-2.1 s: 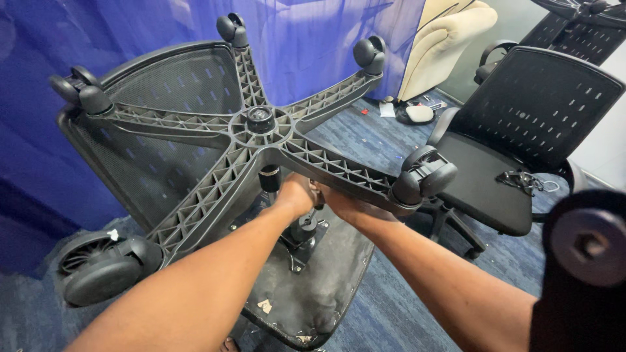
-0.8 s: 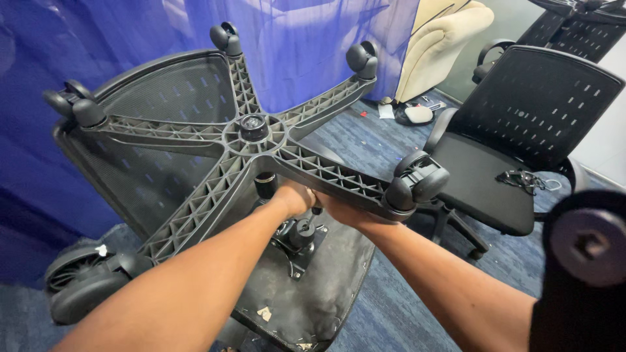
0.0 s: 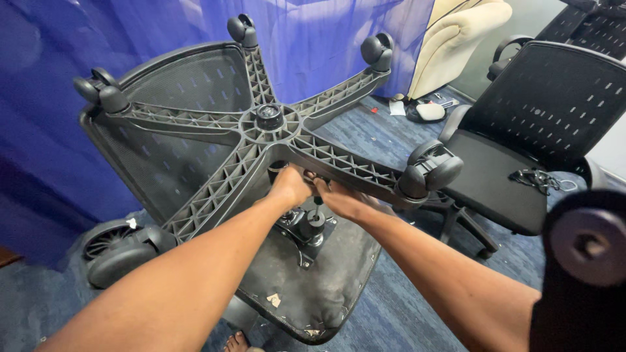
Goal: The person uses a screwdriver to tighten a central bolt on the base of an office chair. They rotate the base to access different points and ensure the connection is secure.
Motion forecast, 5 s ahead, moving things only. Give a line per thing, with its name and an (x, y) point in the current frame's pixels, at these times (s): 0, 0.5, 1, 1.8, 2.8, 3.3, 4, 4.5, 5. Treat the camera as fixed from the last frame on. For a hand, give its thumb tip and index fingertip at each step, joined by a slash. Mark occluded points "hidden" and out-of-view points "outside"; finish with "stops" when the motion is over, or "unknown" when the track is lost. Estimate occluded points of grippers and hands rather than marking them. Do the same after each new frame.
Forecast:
black-handled screwdriver: (316, 192) (312, 187) (302, 187) (288, 183) (260, 69) (201, 89) (167, 93) (158, 88) (167, 91)
left hand: (321, 189)/(309, 177) (309, 196)/(303, 184) (298, 204)/(292, 178) (287, 191)/(287, 175) (247, 146)/(245, 128) (176, 103)/(182, 89) (157, 113)/(150, 94) (162, 112)/(158, 81) (158, 109)/(165, 94)
right hand: (316, 183)/(317, 171) (302, 181)/(304, 170) (293, 192)/(303, 180) (282, 190)/(291, 180) (261, 32)/(279, 43) (200, 82)/(207, 60) (166, 76)/(193, 99) (150, 71)/(187, 94) (161, 95)/(182, 83)

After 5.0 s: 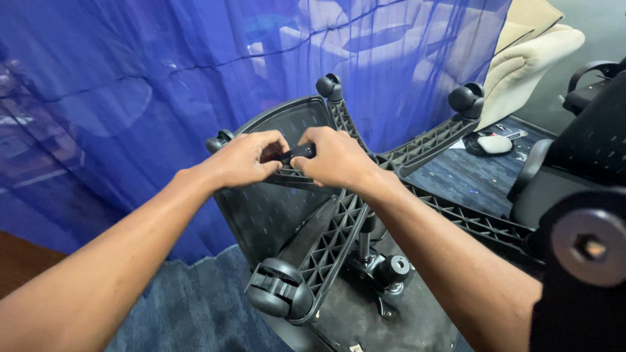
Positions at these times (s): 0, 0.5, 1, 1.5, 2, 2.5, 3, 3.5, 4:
black-handled screwdriver: (291, 154) (298, 151) (293, 163) (292, 164) (285, 167) (289, 169) (291, 165) (286, 161) (290, 139)
left hand: (280, 168)/(285, 155) (283, 166)/(284, 157) (284, 172)/(284, 155) (290, 176)/(291, 162) (284, 175)/(295, 167) (285, 175)/(288, 166) (285, 175)/(286, 161) (287, 175)/(287, 154) (285, 154)/(284, 144)
right hand: (295, 163)/(304, 148) (292, 154)/(307, 154) (299, 148)/(314, 179) (295, 175)/(305, 163) (289, 167)/(304, 181) (291, 168)/(300, 176) (300, 149)/(301, 168) (290, 150)/(301, 177) (295, 142)/(305, 144)

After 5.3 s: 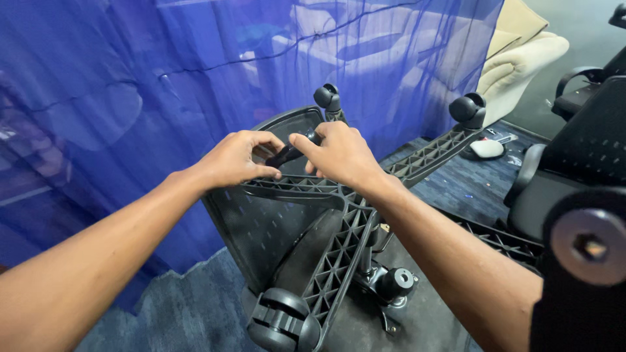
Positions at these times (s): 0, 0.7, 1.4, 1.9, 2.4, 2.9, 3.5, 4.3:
black-handled screwdriver: (286, 154) (286, 160) (289, 140) (288, 151) (286, 158) (289, 164) (307, 165) (471, 178)
left hand: (277, 176)/(279, 154) (279, 182)/(276, 160) (280, 159)/(287, 141) (280, 163)/(281, 155) (285, 178)/(286, 159) (283, 177)/(291, 169) (302, 173)/(303, 161) (136, 114)/(165, 110)
right hand: (295, 139)/(316, 150) (282, 150)/(301, 155) (281, 144)/(300, 133) (286, 142)/(309, 146) (288, 156)/(303, 147) (284, 179)/(295, 160) (316, 180)/(321, 162) (466, 206)/(452, 198)

